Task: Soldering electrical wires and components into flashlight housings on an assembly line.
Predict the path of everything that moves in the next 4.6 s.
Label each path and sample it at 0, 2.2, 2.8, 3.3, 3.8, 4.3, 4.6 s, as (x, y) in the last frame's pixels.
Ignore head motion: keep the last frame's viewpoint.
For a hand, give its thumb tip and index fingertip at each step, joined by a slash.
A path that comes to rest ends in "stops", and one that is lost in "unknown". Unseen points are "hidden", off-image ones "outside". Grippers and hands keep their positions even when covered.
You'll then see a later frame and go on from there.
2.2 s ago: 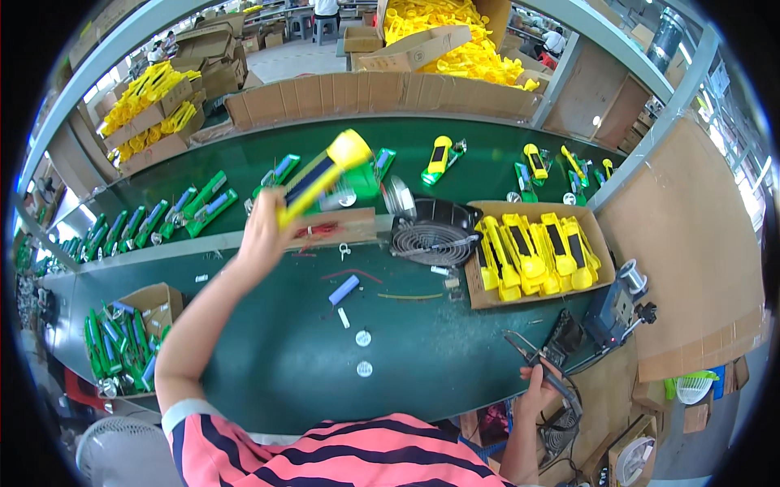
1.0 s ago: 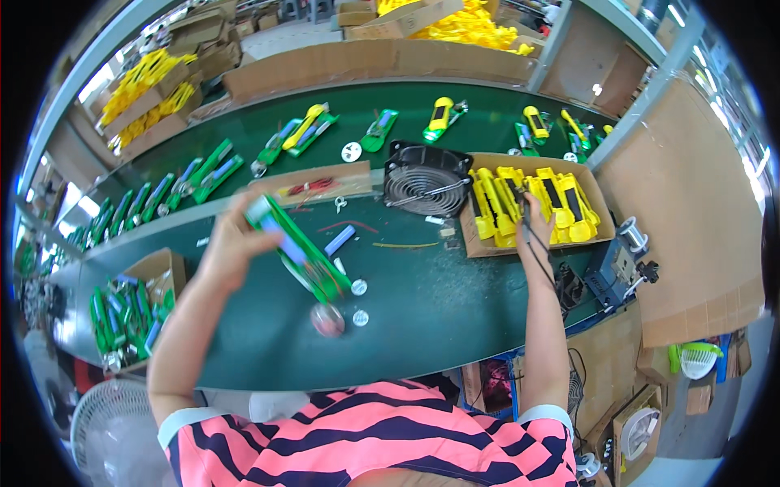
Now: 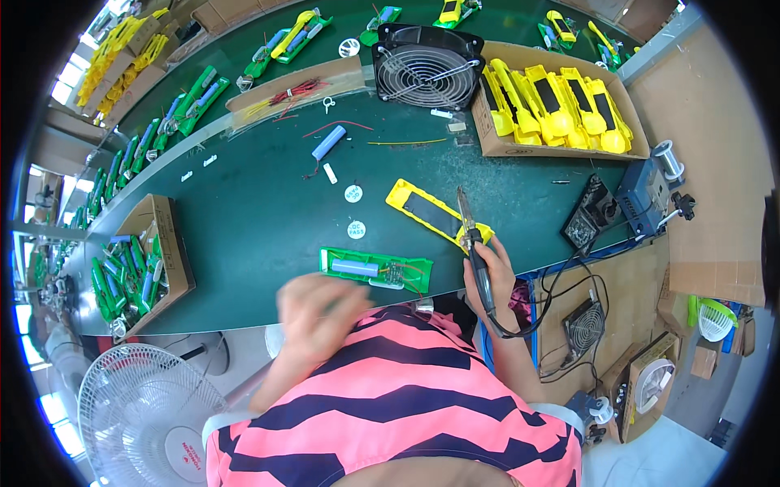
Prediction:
soldering iron: (477, 258) (477, 256) (482, 255) (482, 254) (456, 252) (488, 232) (481, 231)
green flashlight housing with battery: (375, 269) (375, 269) (375, 269) (375, 269) (368, 262) (370, 252) (370, 252)
yellow flashlight cover: (436, 215) (400, 242) (407, 240) (405, 239) (379, 236) stops
left hand: (361, 299)/(349, 290) (356, 236)/(356, 238) (360, 234)/(360, 236) (397, 269)/(408, 257) (387, 244)/(389, 242) (386, 237)/(389, 239) (385, 236)/(388, 238)
right hand: (466, 265)/(475, 246) (457, 258)/(466, 240) (454, 268)/(470, 234) (455, 266)/(472, 232) (434, 259)/(444, 232) (463, 235)/(464, 227) (454, 235)/(454, 228)

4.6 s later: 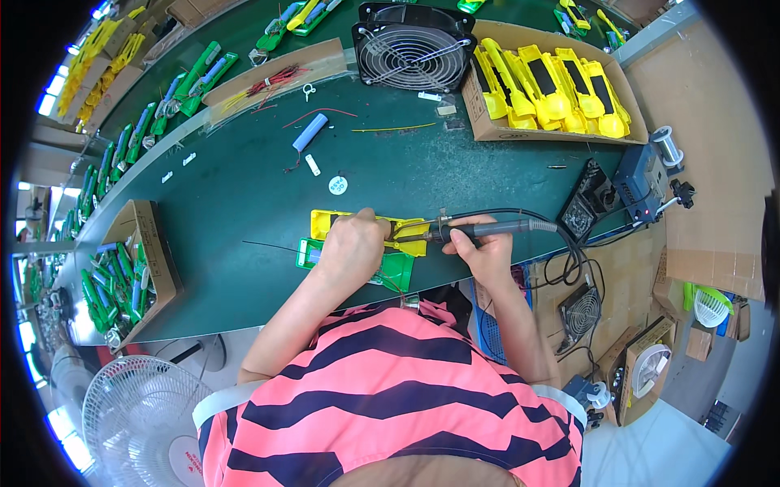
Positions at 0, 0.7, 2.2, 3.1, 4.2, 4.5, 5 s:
soldering iron: (480, 229) (447, 271) (471, 282) (474, 282) (485, 290) (484, 287) (478, 288)
yellow flashlight cover: (368, 230) (371, 235) (372, 214) stops
left hand: (376, 235)/(379, 236) (377, 241)/(380, 239) (368, 261)/(365, 257) (368, 262)/(363, 261) (368, 266)/(358, 262) (305, 263)/(304, 251) (364, 279)/(372, 267)
right hand: (451, 233)/(450, 225) (415, 293)/(436, 251) (453, 282)/(459, 267) (451, 281)/(455, 264) (466, 290)/(471, 271) (464, 287)/(468, 269) (458, 288)/(464, 269)

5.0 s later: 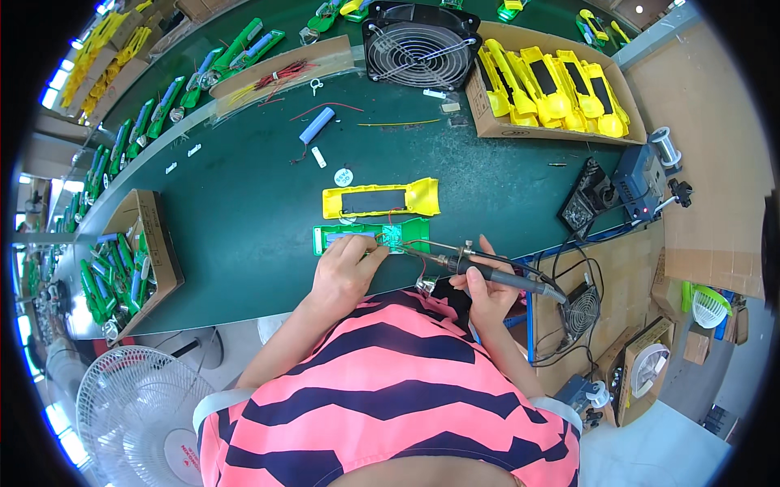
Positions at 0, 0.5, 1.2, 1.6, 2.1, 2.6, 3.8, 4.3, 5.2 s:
soldering iron: (485, 272) (479, 274) (483, 276) (482, 275) (478, 278) (481, 277) (477, 282) (486, 278) (551, 259)
yellow flashlight cover: (379, 200) (379, 200) (379, 200) (379, 200) (379, 200) (379, 200) (379, 200) (379, 200) (370, 213)
left hand: (373, 261)/(381, 249) (373, 261)/(384, 249) (376, 257)/(385, 249) (378, 256)/(386, 250) (376, 258)/(385, 248) (376, 258)/(385, 247) (376, 253)/(384, 245) (376, 254)/(385, 244) (340, 261)/(320, 241)
right hand: (466, 271)/(472, 253) (456, 275)/(461, 257) (460, 274)/(464, 256) (459, 276)/(464, 257) (454, 278)/(460, 262) (459, 276)/(463, 260) (451, 277)/(452, 266) (461, 275)/(465, 264) (535, 251)/(546, 234)

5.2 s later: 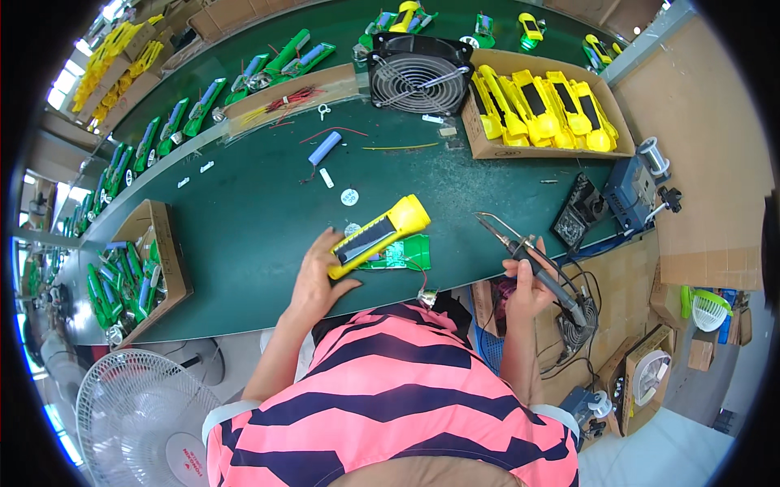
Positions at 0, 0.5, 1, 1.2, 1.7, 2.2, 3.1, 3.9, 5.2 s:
soldering iron: (536, 268) (562, 237) (577, 181) (591, 138) (565, 110) (508, 251) (442, 266) (437, 244) (470, 260)
green flashlight housing with battery: (388, 253) (359, 23) (354, 36) (354, 36) (354, 36) (354, 36) (354, 36) (354, 36) hidden
yellow flashlight cover: (375, 235) (335, 10) (344, 30) (344, 30) (344, 30) (344, 30) (344, 30) (344, 30) hidden
green flashlight housing with battery: (311, 58) (311, 58) (311, 58) (327, 55) (290, 85) (366, 264) stops
yellow flashlight cover: hidden hidden hidden hidden (543, 94) (441, 227) (391, 244) (387, 242) (403, 244)
left hand: (350, 275)/(334, 256) (321, 24)/(302, 9) (344, 41)/(323, 23) (340, 45)/(324, 28) (268, 73)/(252, 55) (330, 255)/(313, 235) (347, 235)/(349, 232) (351, 238)/(353, 239) (362, 231)/(364, 229)
right hand: (521, 262)/(531, 246) (543, 226)/(552, 217) (566, 180)/(576, 176) (579, 132)/(588, 124) (566, 111)/(564, 92) (491, 235)/(494, 223) (428, 272)/(428, 253) (416, 244)/(416, 236) (445, 272)/(454, 241)

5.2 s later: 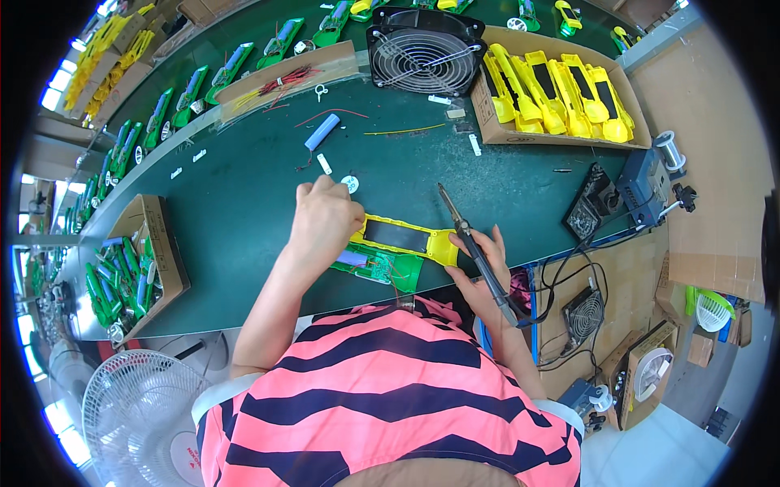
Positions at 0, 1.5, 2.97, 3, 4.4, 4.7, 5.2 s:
soldering iron: (478, 256) (488, 240) (461, 246) (460, 246) (484, 276) (494, 280) (495, 286)
green flashlight housing with battery: (374, 264) (374, 264) (383, 240) stops
yellow flashlight cover: (402, 237) (382, 227) (397, 206) stops
left hand: (355, 223)/(358, 221) (385, 236)/(392, 232) (378, 251)/(379, 239) (381, 248)/(380, 239) (384, 249)/(382, 245) stops
right hand: (449, 268)/(460, 234) (463, 241)/(466, 229) (429, 267)/(435, 220) (428, 267)/(435, 221) (460, 272)/(465, 257) (470, 276)/(476, 259) (472, 280)/(478, 267)

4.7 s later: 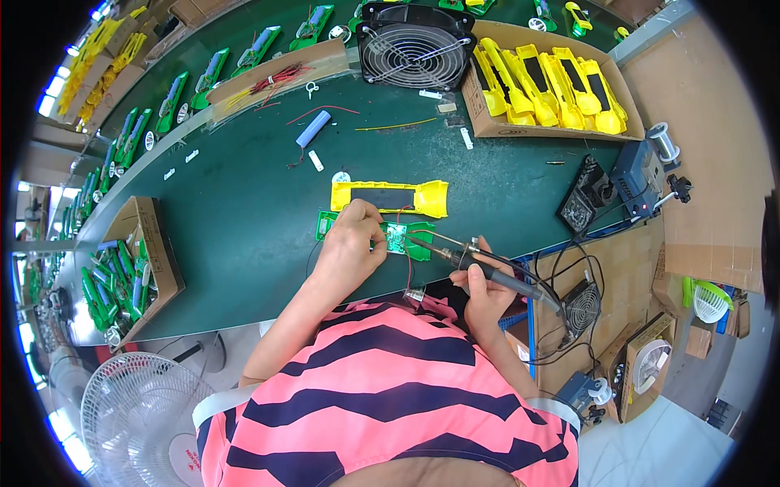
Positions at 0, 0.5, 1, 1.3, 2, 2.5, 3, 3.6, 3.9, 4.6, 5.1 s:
soldering iron: (490, 273) (491, 279) (489, 274) (490, 273) (487, 264) (489, 265) (508, 267) (586, 275) (617, 209) (647, 83) (604, 63)
green flashlight housing with battery: (377, 234) (377, 234) (377, 234) (377, 234) (377, 234) (377, 234) (377, 234) (388, 237) (412, 206) outside outside
yellow flashlight cover: (389, 197) (389, 197) (389, 197) (389, 197) (389, 197) (389, 197) (389, 197) (376, 209) (405, 178) outside outside
green flashlight housing with battery: hidden hidden hidden hidden hidden hidden hidden (352, 8) (352, 8) (352, 8) outside
left hand: (377, 243)/(375, 240) (378, 245)/(377, 241) (312, 267)/(310, 243) (358, 256)/(375, 239) (370, 256)/(387, 246) (372, 256)/(386, 249) (371, 238)/(382, 220) (338, 256)/(320, 237) (355, 201)/(347, 176) outside outside
right hand: (465, 269)/(472, 252) (468, 273)/(473, 260) (463, 270)/(469, 253) (465, 270)/(471, 253) (460, 264)/(466, 249) (464, 263)/(467, 249) (486, 261)/(492, 243) (560, 251)/(572, 233) (596, 188)/(601, 180) (621, 81)/(629, 60) (600, 72)/(603, 47)

